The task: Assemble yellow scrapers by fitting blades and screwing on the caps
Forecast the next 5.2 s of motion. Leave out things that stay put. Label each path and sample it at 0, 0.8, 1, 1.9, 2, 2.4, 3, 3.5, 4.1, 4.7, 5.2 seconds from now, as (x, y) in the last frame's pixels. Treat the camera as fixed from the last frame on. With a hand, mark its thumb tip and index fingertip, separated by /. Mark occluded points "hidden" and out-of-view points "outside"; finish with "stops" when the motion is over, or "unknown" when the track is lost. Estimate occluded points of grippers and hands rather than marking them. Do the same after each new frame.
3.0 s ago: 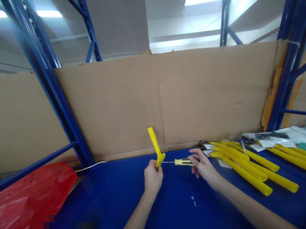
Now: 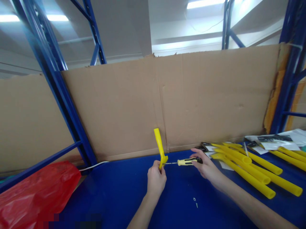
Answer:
yellow long-handled scraper: (161, 150) (160, 150) (162, 150) (162, 150) (162, 150) (163, 150) (164, 150) (163, 150) (166, 146) (201, 167) (203, 175)
yellow and black screwdriver: (185, 162) (184, 161) (185, 162) (184, 162) (184, 162) (184, 162) (185, 164) (185, 166) (190, 168) (184, 168) (184, 168)
left hand: (161, 167)/(163, 167) (161, 167)/(163, 167) (161, 167)/(163, 167) (160, 166)/(162, 166) (161, 167)/(163, 166) (161, 167)/(163, 166) (161, 168)/(164, 167) (161, 167)/(164, 166) (162, 165)/(164, 163) (171, 168)/(175, 163) (185, 184)/(183, 185)
right hand: (191, 156)/(191, 149) (190, 157)/(188, 152) (191, 154)/(191, 151) (191, 159)/(190, 152) (191, 156)/(190, 155) (192, 158)/(190, 153) (192, 156)/(190, 154) (192, 157)/(190, 156) (193, 173)/(192, 173) (199, 150)/(195, 161) (191, 165)/(190, 160)

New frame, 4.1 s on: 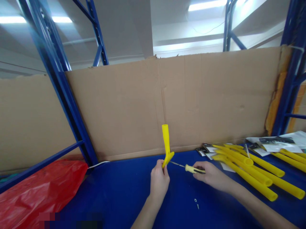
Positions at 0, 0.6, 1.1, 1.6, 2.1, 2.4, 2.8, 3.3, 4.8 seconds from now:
yellow long-handled scraper: (167, 147) (202, 168) (204, 177) (198, 171) (195, 175) (194, 178) (192, 182) (192, 184) (200, 189)
left hand: (163, 165)/(165, 164) (173, 169)/(177, 164) (186, 185)/(184, 186) (193, 202)/(196, 196) (182, 173)/(183, 174) (180, 166)/(177, 165) (181, 169)/(174, 165) (182, 169)/(176, 164) (174, 176)/(184, 165)
right hand: (195, 174)/(193, 174) (200, 151)/(196, 163) (192, 166)/(191, 161) (189, 170)/(185, 164) (187, 176)/(184, 177) (185, 180)/(182, 182) (186, 185)/(183, 189) (186, 187)/(183, 189) (187, 177)/(188, 185)

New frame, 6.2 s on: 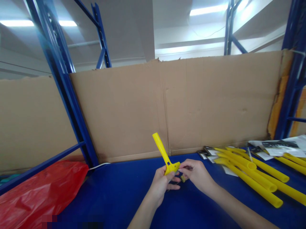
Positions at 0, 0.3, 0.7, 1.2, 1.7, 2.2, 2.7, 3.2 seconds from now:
yellow long-handled scraper: (164, 155) (165, 154) (166, 154) (166, 153) (160, 154) (156, 155) (160, 155) (159, 155)
yellow and black screwdriver: (185, 177) (185, 177) (185, 177) (185, 177) (188, 175) (194, 171) (191, 169) (189, 169)
left hand: (177, 171)/(177, 167) (178, 171)/(178, 168) (179, 172)/(178, 168) (179, 171)/(179, 167) (171, 169)/(171, 165) (165, 169)/(166, 165) (166, 171)/(168, 166) (167, 170)/(167, 166)
right hand: (179, 169)/(179, 171) (175, 166)/(174, 169) (177, 166)/(176, 169) (175, 165)/(177, 165) (190, 172)/(184, 166) (200, 172)/(194, 169) (198, 170)/(192, 166) (197, 171)/(190, 166)

